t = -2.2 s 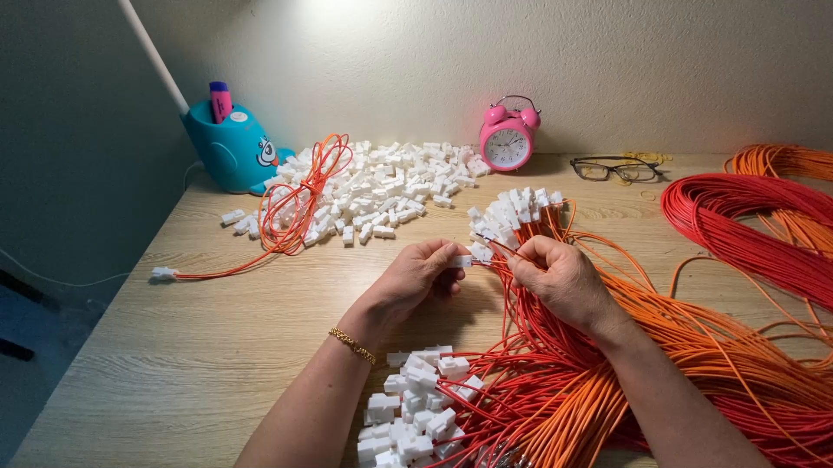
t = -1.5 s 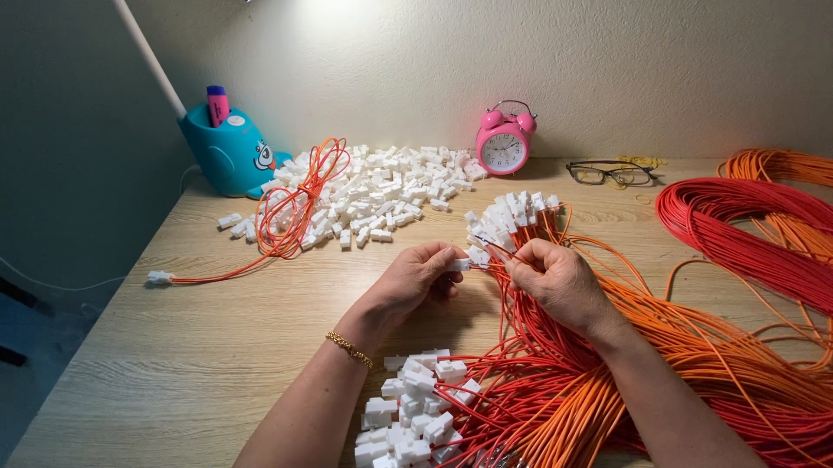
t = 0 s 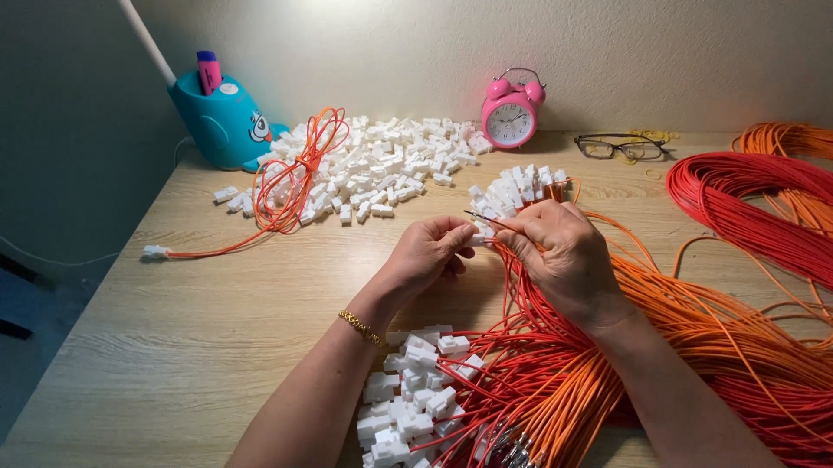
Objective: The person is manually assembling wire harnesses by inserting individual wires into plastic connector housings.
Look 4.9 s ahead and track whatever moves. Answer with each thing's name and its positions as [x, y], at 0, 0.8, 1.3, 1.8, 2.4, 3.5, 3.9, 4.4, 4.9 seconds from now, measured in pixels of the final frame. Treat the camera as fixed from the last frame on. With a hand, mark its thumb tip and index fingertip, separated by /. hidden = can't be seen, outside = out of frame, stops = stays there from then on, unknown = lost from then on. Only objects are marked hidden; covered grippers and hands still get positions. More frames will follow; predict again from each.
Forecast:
white connector with red wire: [453, 344] [453, 344] [453, 344] [453, 344] [463, 306] [456, 246] stops
orange wire with metal terminal: [491, 221] [488, 227] [484, 280] [485, 295] [487, 267] [488, 243] [492, 250] stops
left hand: [472, 225]/[473, 231] [470, 353]/[460, 334] [476, 346]/[473, 339] [479, 339]/[479, 335] [474, 312]/[474, 303] [456, 245]/[469, 235] stops
right hand: [498, 230]/[501, 226] [489, 237]/[491, 251] [486, 309]/[491, 304] [487, 333]/[503, 331] [494, 291]/[493, 304] [500, 253]/[495, 256] [508, 258]/[507, 261] stops

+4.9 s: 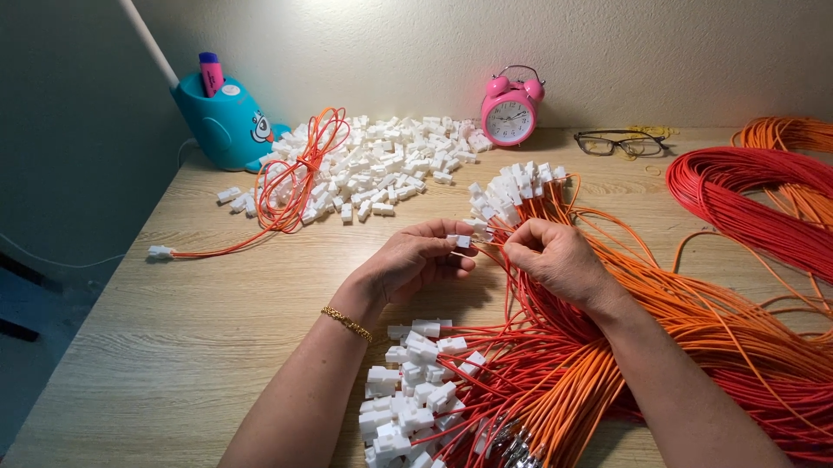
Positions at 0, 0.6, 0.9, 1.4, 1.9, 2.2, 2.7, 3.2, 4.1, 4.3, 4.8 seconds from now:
white connector with red wire: [459, 241] [466, 239] [468, 239] [473, 238] [473, 238] [476, 240] [463, 234] [460, 235] [460, 235] hidden hidden
white connector with red wire: hidden hidden hidden hidden hidden hidden [450, 337] [450, 337] [460, 270] [463, 259] [464, 256]
left hand: [455, 241]/[470, 230] [460, 239]/[477, 229] [463, 238]/[480, 228] [467, 237]/[483, 227] [467, 238]/[482, 227] [469, 239]/[486, 230] [465, 239]/[469, 223] [478, 314]/[477, 308] [474, 284]/[469, 265] [473, 265]/[471, 258] [471, 247]/[472, 250]
right hand: [509, 251]/[508, 251] [504, 252]/[503, 250] [507, 242]/[503, 243] [509, 245]/[507, 244] [507, 247]/[508, 246] [504, 246]/[501, 244] [497, 294]/[496, 288] [499, 318]/[511, 320] [512, 273]/[510, 284] [513, 273]/[515, 274] [530, 398]/[536, 388]

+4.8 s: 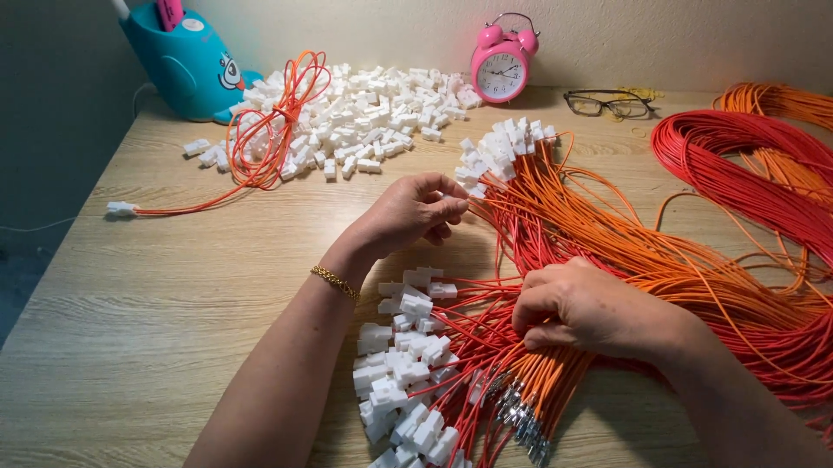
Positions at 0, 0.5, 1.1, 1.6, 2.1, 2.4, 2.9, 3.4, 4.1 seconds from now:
orange wire with metal terminal: hidden [542, 247] [493, 204] stops
left hand: [466, 203]/[466, 207] [461, 199]/[469, 204] [453, 189]/[467, 193] [451, 196]/[463, 189] [457, 203]/[467, 184] [465, 203]/[474, 183] stops
right hand: [522, 351]/[528, 341] [559, 251]/[542, 253] [507, 204]/[504, 207] [507, 212]/[506, 212] [508, 211]/[512, 207] stops

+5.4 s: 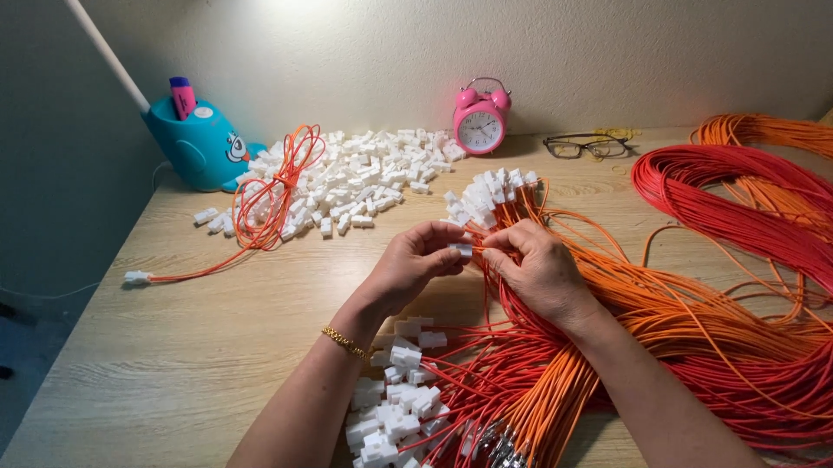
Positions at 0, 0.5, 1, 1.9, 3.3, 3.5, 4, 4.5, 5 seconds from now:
white connector with red wire: hidden hidden [433, 266] [439, 256] [445, 259] [449, 255] stops
small bunch of orange wires: hidden hidden hidden [539, 390] [537, 258] [498, 256] [490, 255] [492, 248] [500, 246]
left hand: [463, 251]/[465, 230] [444, 247]/[446, 231] [443, 244]/[446, 249] [445, 261]/[454, 245] [451, 263]/[458, 245] [456, 262]/[462, 242] [465, 256]/[466, 246] [466, 258]/[465, 252] [450, 253]/[460, 237]
right hand: [486, 251]/[484, 245] [482, 325]/[489, 325] [485, 295]/[499, 304] [557, 423]/[534, 389] [544, 264]/[544, 282] [503, 259]/[506, 270] [495, 268]/[492, 270] [496, 259]/[494, 264] [501, 253]/[499, 262]

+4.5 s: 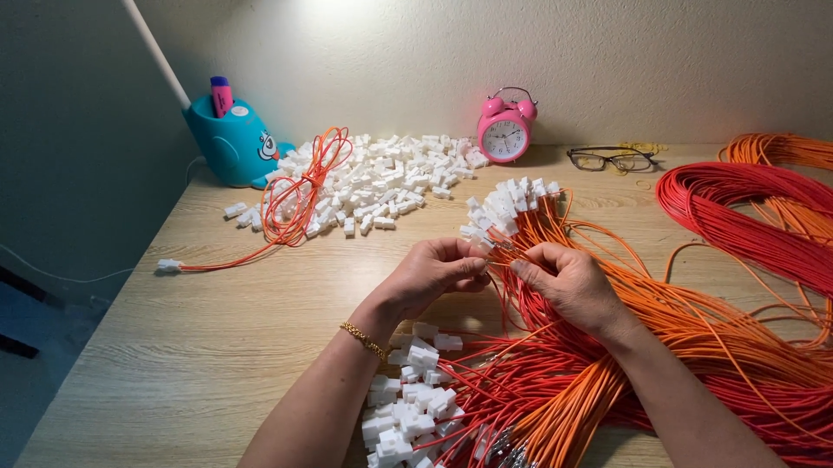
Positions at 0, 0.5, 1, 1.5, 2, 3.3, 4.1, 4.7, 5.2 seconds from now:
white connector with red wire: [479, 260] [474, 257] [476, 257] [480, 260] [482, 262] [478, 260] [459, 251] stops
white connector with red wire: [448, 342] [448, 342] [448, 342] [448, 342] [448, 342] [448, 342] [455, 341] [459, 341] [472, 302]
small bunch of orange wires: [513, 255] [521, 253] [527, 253] [530, 254] [528, 254] [519, 337] [537, 309] [525, 273] [533, 260]
left hand: [487, 264]/[486, 257] [471, 258]/[481, 243] [470, 259]/[482, 246] [472, 249]/[485, 253] [473, 251]/[483, 259] [477, 253]/[468, 247] [453, 354]/[444, 338] [459, 360]/[454, 339] [470, 293]/[475, 297]
right hand: [516, 266]/[514, 271] [522, 260]/[520, 269] [518, 263]/[523, 266] [520, 264]/[525, 265] [519, 266]/[525, 263] [514, 360]/[507, 351] [526, 319]/[525, 325] [525, 281]/[518, 294] [525, 268]/[516, 273]

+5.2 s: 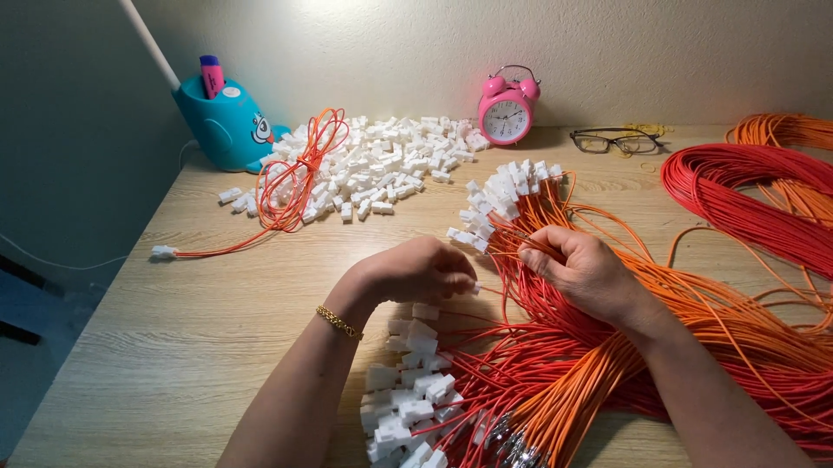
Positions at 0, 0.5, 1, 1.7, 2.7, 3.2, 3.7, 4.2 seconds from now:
white connector with red wire: [471, 287] [469, 253] [471, 249] [476, 244] [485, 243] [484, 241] [489, 241] [491, 245]
left hand: [469, 279]/[474, 282] [463, 247]/[475, 243] [469, 253]/[476, 240] [474, 241]/[473, 230] [484, 246]/[482, 226] [483, 247]/[479, 222] [487, 238]/[489, 224] [490, 244]/[490, 226]
right hand: [525, 253]/[516, 258] [528, 249]/[523, 250] [527, 245]/[526, 249] [530, 246]/[532, 249] [523, 245]/[529, 245] [519, 248]/[526, 247] [520, 248]/[527, 249] [519, 242]/[520, 245]

